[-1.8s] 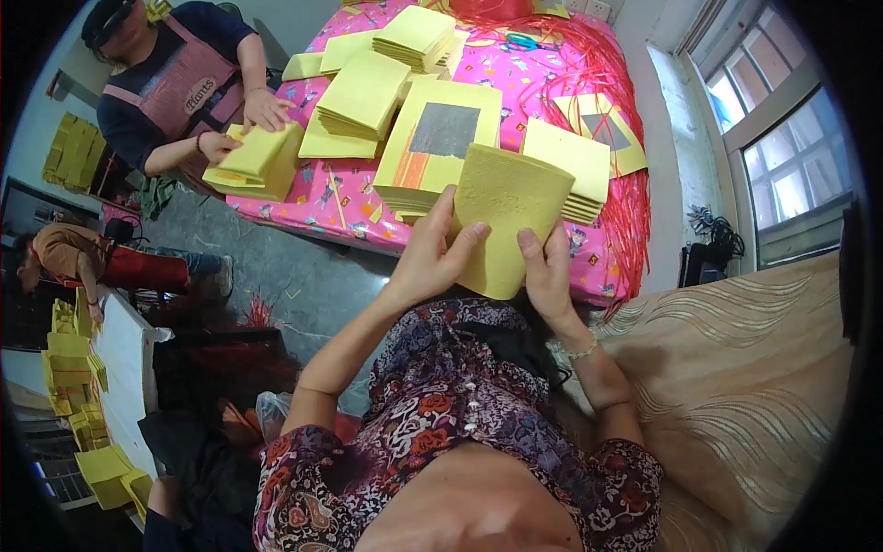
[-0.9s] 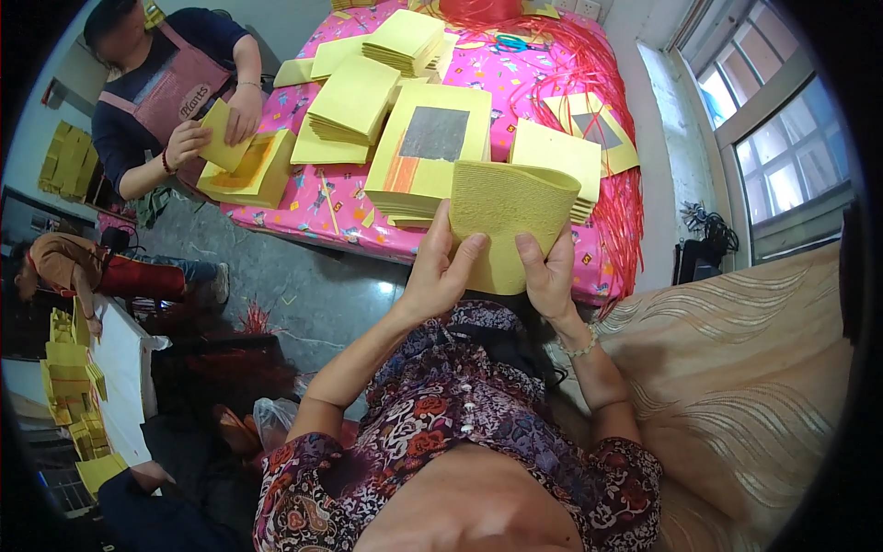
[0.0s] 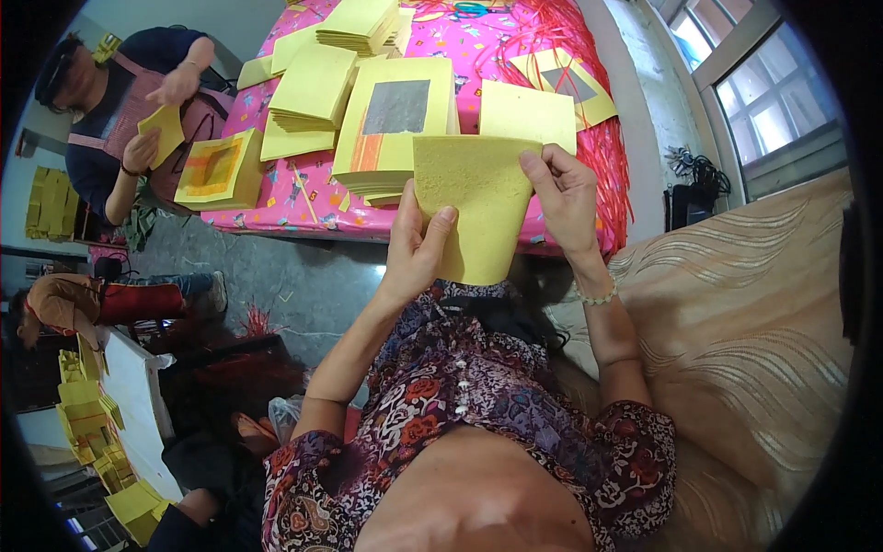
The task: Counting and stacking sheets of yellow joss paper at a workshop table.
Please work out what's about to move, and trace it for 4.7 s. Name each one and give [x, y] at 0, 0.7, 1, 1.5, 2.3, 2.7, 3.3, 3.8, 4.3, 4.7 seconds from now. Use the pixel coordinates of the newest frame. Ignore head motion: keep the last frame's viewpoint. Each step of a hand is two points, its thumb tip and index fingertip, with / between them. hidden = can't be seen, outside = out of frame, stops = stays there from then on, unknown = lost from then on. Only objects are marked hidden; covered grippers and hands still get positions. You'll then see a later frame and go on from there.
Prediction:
bundle of yellow joss paper: [476, 204] [470, 197] [469, 189] [472, 171] [488, 177] [502, 196] [521, 104] [516, 123] [516, 134] [517, 135]
left hand: [452, 205]/[447, 173] [445, 194]/[439, 163] [443, 188]/[435, 156] [447, 162]/[443, 136] [453, 170]/[450, 142] [464, 182]/[460, 152] [503, 81]/[497, 73] [503, 106]/[498, 96] [504, 121]/[496, 111] [503, 117]/[491, 105]
right hand: [523, 157]/[524, 177] [500, 187]/[496, 192] [497, 194]/[487, 190] [498, 201]/[488, 202] [527, 171]/[518, 155] [545, 161]/[540, 169] [558, 129]/[561, 136] [553, 143]/[560, 154] [553, 155]/[566, 164] [555, 151]/[570, 146]

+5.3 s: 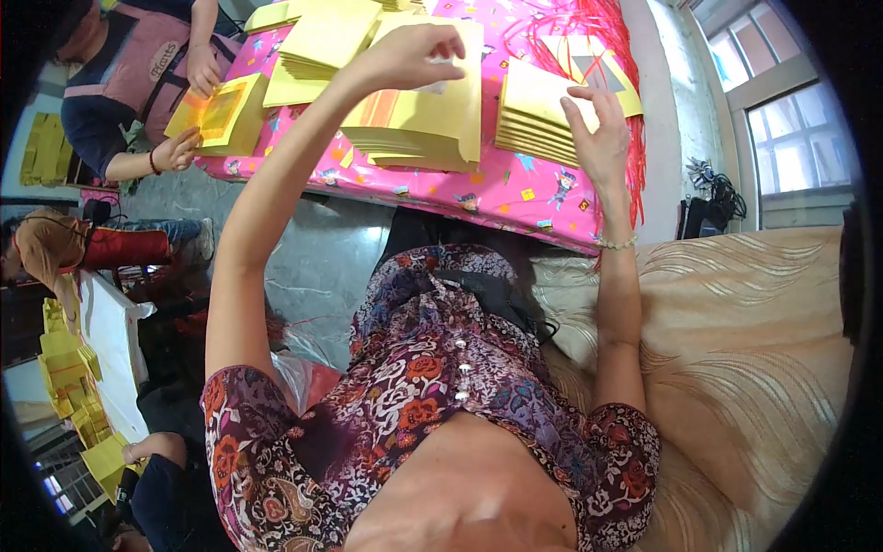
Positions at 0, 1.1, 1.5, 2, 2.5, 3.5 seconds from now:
bundle of yellow joss paper with silver foil: [418, 91] [422, 74] [423, 69] [428, 55] [436, 45] [455, 205]
left hand: [457, 73]/[455, 56] [402, 112]/[401, 110] [403, 102]/[397, 104] [416, 91]/[418, 70] [405, 49]/[407, 32] [410, 147]/[444, 123]
right hand: [565, 101]/[577, 94] [457, 115]/[470, 114] [462, 124]/[464, 107] [467, 89]/[472, 82] [484, 74]/[484, 63] [529, 184]/[516, 169]

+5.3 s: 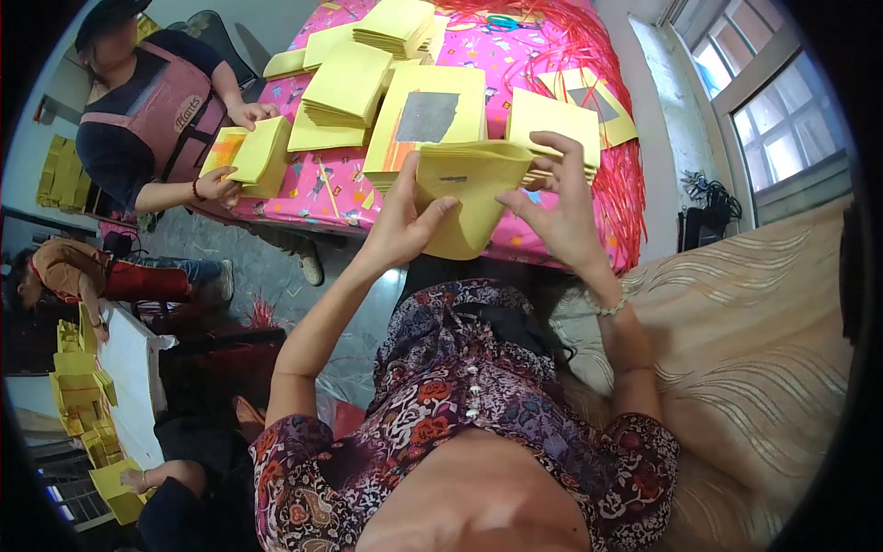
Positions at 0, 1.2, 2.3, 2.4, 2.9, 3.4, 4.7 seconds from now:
bundle of yellow joss paper with silver foil: [469, 196] [509, 189] [521, 167] [520, 166] [514, 170] [507, 182] [498, 194]
left hand: [457, 200]/[444, 157] [499, 193]/[489, 152] [519, 152]/[519, 143] [515, 150]/[513, 138] [507, 163]/[498, 132] [490, 179]/[480, 141] [477, 190]/[463, 162]
right hand: [500, 200]/[523, 154] [520, 190]/[521, 166] [533, 151]/[529, 134] [532, 149]/[528, 133] [536, 149]/[526, 135] [543, 148]/[536, 136] [522, 185]/[517, 168]

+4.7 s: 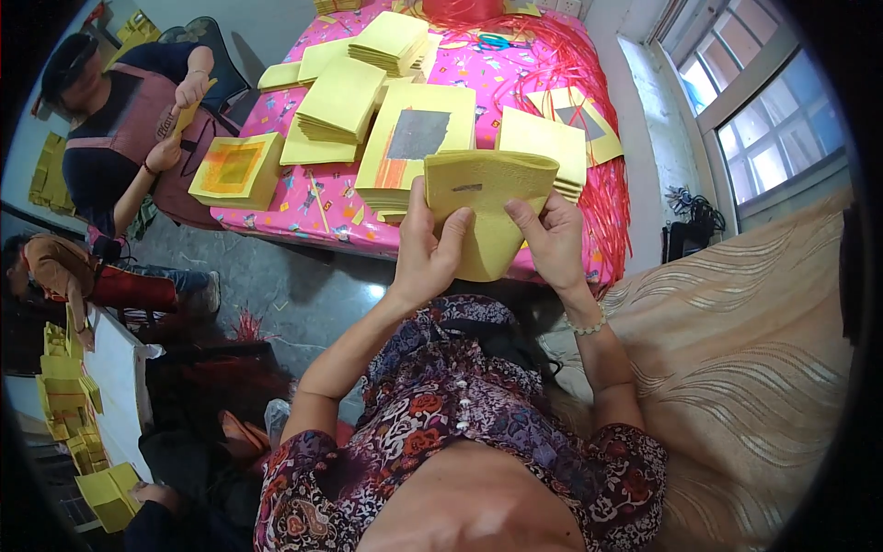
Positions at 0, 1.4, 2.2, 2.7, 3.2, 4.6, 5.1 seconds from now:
bundle of yellow joss paper with silver foil: [487, 211] [499, 155] [501, 159] [490, 154] [498, 200] [490, 241] [541, 141]
left hand: [466, 207]/[453, 180] [493, 136]/[491, 140] [495, 129]/[494, 134] [477, 136]/[468, 111] [484, 193]/[477, 161] [489, 229]/[488, 193] [524, 117]/[513, 97]
right hand: [511, 203]/[505, 186] [522, 167]/[514, 180] [523, 170]/[514, 188] [521, 203]/[508, 203] [532, 187]/[522, 181] [540, 213]/[533, 198] [583, 155]/[579, 159]

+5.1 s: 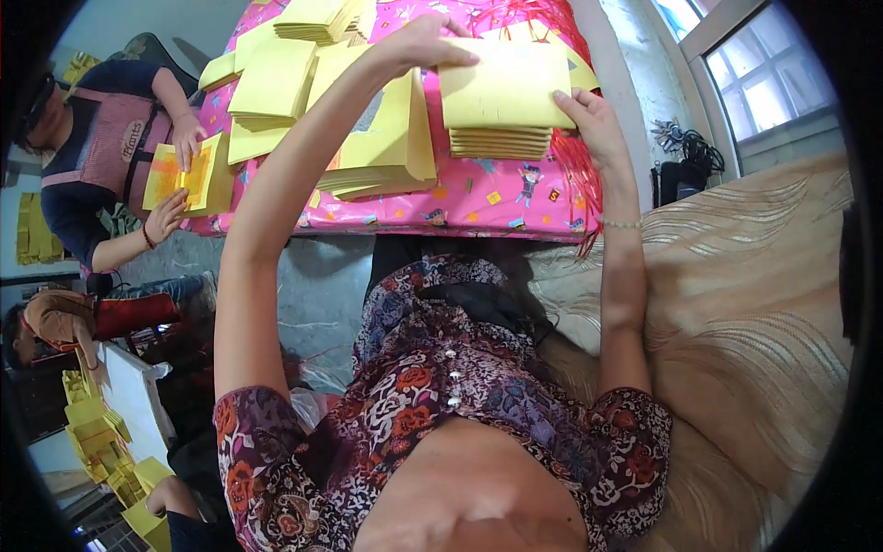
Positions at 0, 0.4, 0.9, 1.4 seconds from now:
bundle of yellow joss paper with silver foil: [505, 84] [501, 94] [494, 106] [485, 106]
left hand: [480, 62]/[467, 42] [482, 70]/[467, 49] [464, 83]/[455, 72] [452, 81]/[448, 75]
right hand: [555, 95]/[551, 99] [541, 97]/[541, 105] [529, 107]/[532, 116] [519, 102]/[524, 112]

